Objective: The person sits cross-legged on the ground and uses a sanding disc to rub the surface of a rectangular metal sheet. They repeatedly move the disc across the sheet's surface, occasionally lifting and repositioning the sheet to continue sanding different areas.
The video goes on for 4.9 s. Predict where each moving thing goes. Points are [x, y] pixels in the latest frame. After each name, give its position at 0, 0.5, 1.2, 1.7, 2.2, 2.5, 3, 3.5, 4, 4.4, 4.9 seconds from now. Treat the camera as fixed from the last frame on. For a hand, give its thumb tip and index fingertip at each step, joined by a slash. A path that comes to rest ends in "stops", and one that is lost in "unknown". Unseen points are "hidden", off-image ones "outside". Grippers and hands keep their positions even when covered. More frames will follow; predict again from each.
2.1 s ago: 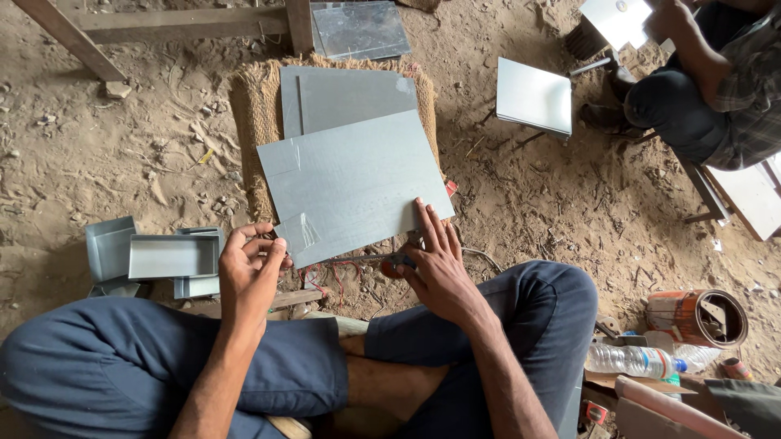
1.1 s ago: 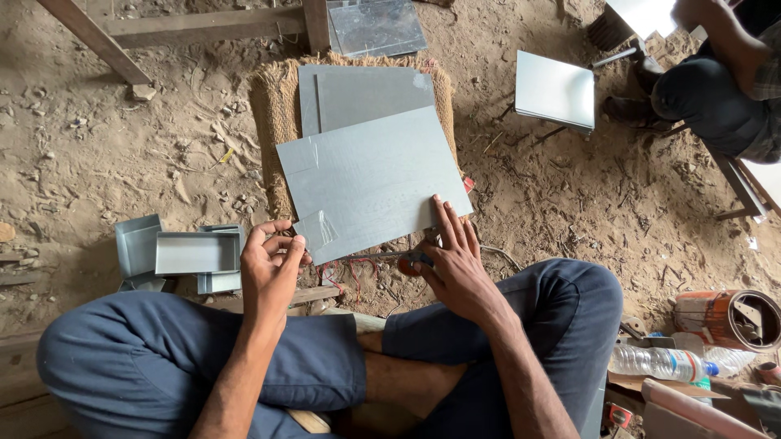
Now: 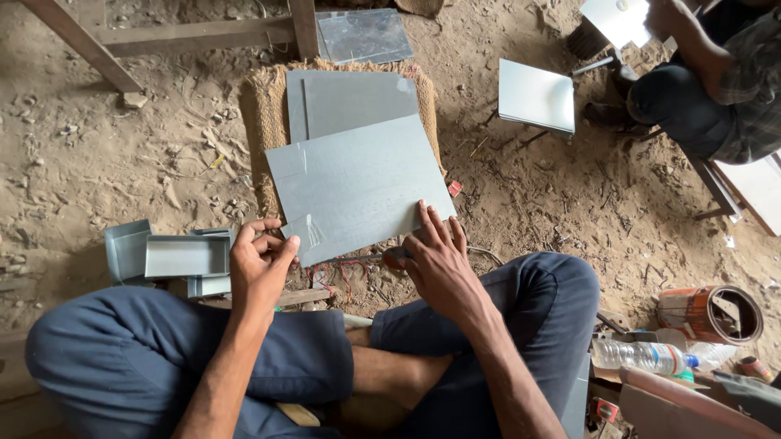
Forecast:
light gray rectangular metal sheet: [361, 188] [356, 189] [351, 183] [348, 183] [350, 185] [351, 184] [356, 183] [355, 184] [356, 182] [350, 179] [348, 179]
small orange and blue sanding disc: [399, 257] [382, 205] [356, 198] [356, 198] [356, 198] [356, 198] [356, 198] [365, 199] [362, 212] [324, 218] [325, 240]
left hand: [297, 239]/[281, 223] [291, 246]/[274, 235] [280, 234]/[282, 235] [276, 232]/[282, 235] [275, 233]/[280, 239] [274, 232]/[283, 235] [273, 234]/[282, 244] [309, 236]/[305, 254] [312, 240]/[311, 247] [306, 239]/[302, 244] [306, 238]/[303, 251]
right hand: [407, 260]/[405, 240] [386, 212]/[392, 198] [317, 269]/[324, 231] [316, 267]/[317, 227] [320, 269]/[315, 226] [318, 269]/[315, 227] [328, 243]/[338, 200] [366, 206]/[379, 178] [349, 218]/[360, 202] [314, 214]/[323, 215] [307, 235]/[328, 253]

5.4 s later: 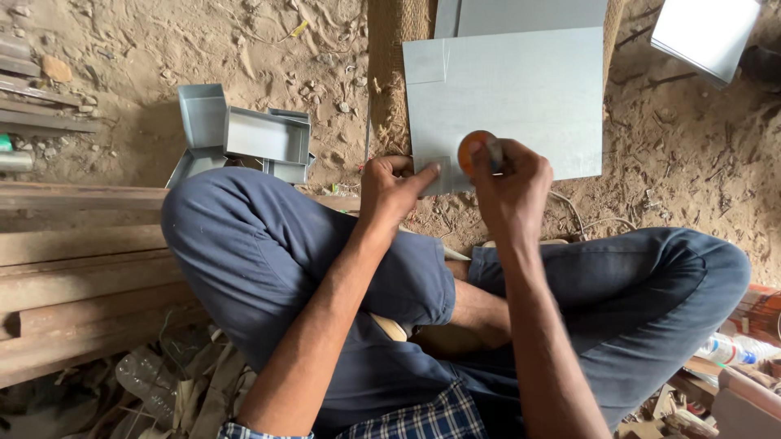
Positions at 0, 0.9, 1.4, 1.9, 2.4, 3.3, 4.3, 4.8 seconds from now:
small orange and blue sanding disc: [481, 154] [479, 220] [472, 159] [497, 191] [518, 219] [527, 203] [474, 162] [488, 211]
small square metal piece: [431, 177] [431, 179] [432, 181] [439, 182] [446, 174] [452, 174] [438, 182] [437, 184]
right hand: [479, 149]/[481, 153] [472, 207]/[484, 218] [467, 145]/[465, 157] [466, 174]/[472, 183] [509, 212]/[512, 213] [523, 201]/[518, 202] [464, 160]/[476, 173] [483, 211]/[488, 217]

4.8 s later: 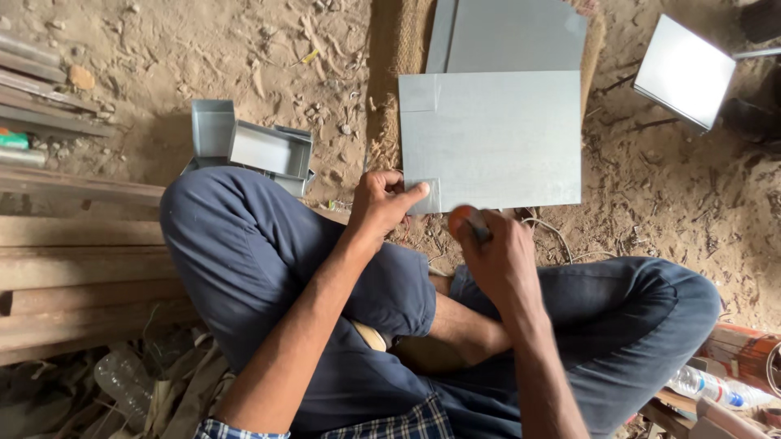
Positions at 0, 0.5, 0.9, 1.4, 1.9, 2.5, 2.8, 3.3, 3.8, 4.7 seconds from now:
light gray rectangular metal sheet: [491, 140] [493, 142] [494, 141] [491, 145] [491, 143] [499, 139] [488, 141] [493, 141] [498, 138] [464, 145]
small orange and blue sanding disc: [469, 224] [460, 184] [458, 180] [481, 207] [458, 179] [462, 173] [453, 177] [477, 227] [461, 181] [543, 240]
small square metal piece: [422, 196] [424, 200] [423, 198] [423, 201] [422, 198] [427, 198] [419, 199] [423, 195] [423, 195] [391, 177]
left hand: [424, 186]/[409, 190] [426, 190]/[417, 193] [428, 189]/[418, 202] [427, 191]/[412, 205] [423, 189]/[412, 192] [429, 187]/[411, 184] [423, 190]/[418, 197] [427, 188]/[417, 196] [425, 187]/[418, 189] [393, 168]/[393, 165]
right hand: [462, 224]/[468, 231] [449, 180]/[456, 192] [446, 179]/[458, 192] [470, 212]/[474, 216] [452, 175]/[457, 186] [452, 168]/[459, 182] [443, 176]/[454, 190] [468, 228]/[475, 235] [451, 176]/[460, 193] [535, 233]/[539, 226]

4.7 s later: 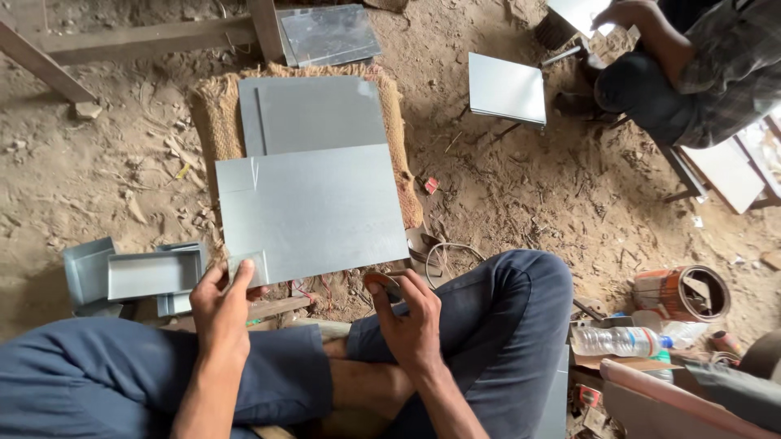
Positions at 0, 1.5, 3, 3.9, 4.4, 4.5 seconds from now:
light gray rectangular metal sheet: [312, 215] [348, 239] [369, 243] stops
small orange and blue sanding disc: [382, 287] [344, 343] [360, 246] stops
small square metal piece: [249, 270] [265, 268] [280, 263] stops
left hand: [247, 261]/[249, 257] [263, 263]/[251, 252] [250, 253]/[254, 251] [269, 259]/[259, 253] stops
right hand: [373, 282]/[373, 275] [348, 355]/[350, 333] [352, 244]/[350, 222] stops

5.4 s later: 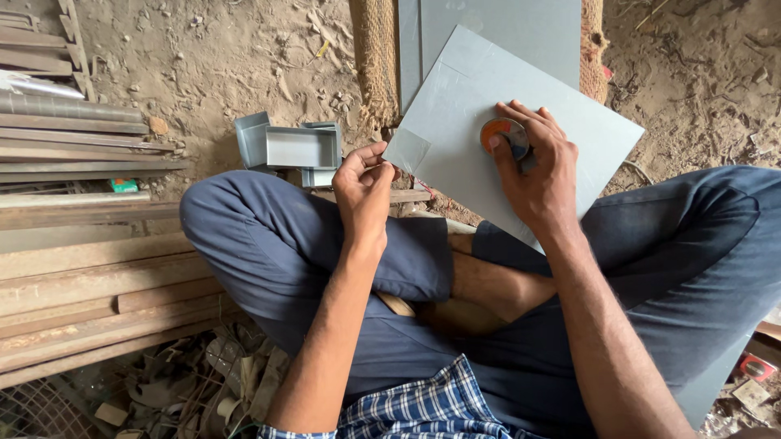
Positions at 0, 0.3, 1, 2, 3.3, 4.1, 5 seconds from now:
light gray rectangular metal sheet: [515, 137] [514, 137] [515, 135] [490, 137] stops
small orange and blue sanding disc: [504, 140] [503, 141] [502, 140] [495, 141] [499, 137] [500, 124] [449, 124]
left hand: [389, 163]/[386, 146] [389, 162]/[386, 146] [399, 139]/[395, 143] [377, 155]/[391, 146] [415, 173]/[406, 162] [394, 168]/[382, 142] [388, 158]/[391, 152]
right hand: [494, 137]/[499, 109] [492, 138]/[498, 108] [494, 135]/[497, 108] [480, 132]/[487, 110] [488, 131]/[492, 107] [492, 116]/[501, 111] [439, 120]/[463, 137]

